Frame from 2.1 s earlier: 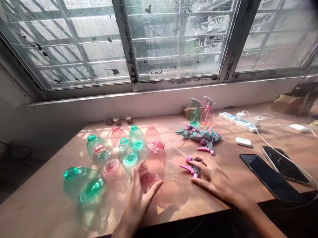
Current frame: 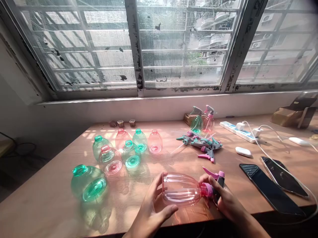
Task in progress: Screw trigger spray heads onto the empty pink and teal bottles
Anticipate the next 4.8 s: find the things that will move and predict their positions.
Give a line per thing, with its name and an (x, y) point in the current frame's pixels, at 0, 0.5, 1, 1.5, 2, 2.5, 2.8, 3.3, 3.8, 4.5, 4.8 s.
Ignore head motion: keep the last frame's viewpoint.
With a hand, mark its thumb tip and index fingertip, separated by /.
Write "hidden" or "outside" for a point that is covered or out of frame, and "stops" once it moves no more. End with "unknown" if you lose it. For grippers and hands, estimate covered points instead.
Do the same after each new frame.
pink and grey trigger spray head: (218, 186) (218, 184) (216, 183) (216, 183) stops
left hand: (174, 203)/(165, 172) (174, 208)/(163, 170) (178, 208)/(161, 169) (175, 208)/(161, 172) (174, 205)/(162, 171) (175, 210)/(160, 171) (174, 206)/(160, 170) (176, 209)/(160, 169) (174, 207)/(161, 170) (175, 206)/(161, 170) (174, 204)/(160, 169)
right hand: (207, 176)/(201, 184) (201, 188)/(200, 187) (200, 187)/(198, 185) (200, 188)/(200, 185) (200, 188)/(200, 186) (200, 185)/(200, 183) (201, 185)/(200, 182) (201, 184)/(200, 182) (203, 183)/(200, 182) (201, 186)/(200, 182) (201, 185)/(199, 183)

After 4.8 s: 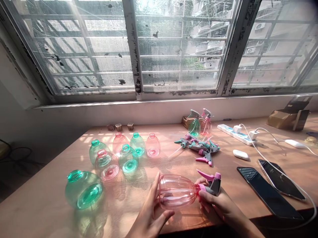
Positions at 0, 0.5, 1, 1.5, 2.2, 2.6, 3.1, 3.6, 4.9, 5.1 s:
left hand: (171, 210)/(158, 174) (170, 206)/(156, 174) (170, 208)/(158, 174) (170, 209)/(158, 174) (171, 213)/(158, 176) (174, 218)/(159, 175) (173, 216)/(159, 175) (172, 213)/(159, 175) (171, 210)/(160, 176) (170, 208)/(160, 175)
right hand: (198, 190)/(197, 188) (198, 190)/(197, 188) (199, 189)/(198, 186) (198, 190)/(198, 190) (199, 191)/(202, 194) (202, 193)/(202, 192) (201, 188)/(201, 190) stops

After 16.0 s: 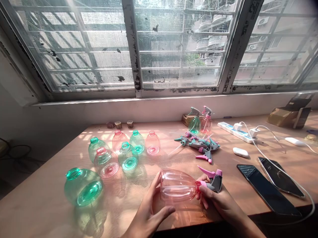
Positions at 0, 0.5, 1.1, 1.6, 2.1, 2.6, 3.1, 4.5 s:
translucent pink bottle: (178, 185) (177, 186) (179, 188) (180, 189) (181, 190) stops
left hand: (170, 204)/(160, 173) (169, 202)/(158, 172) (168, 204)/(159, 172) (171, 208)/(160, 172) (174, 213)/(160, 172) stops

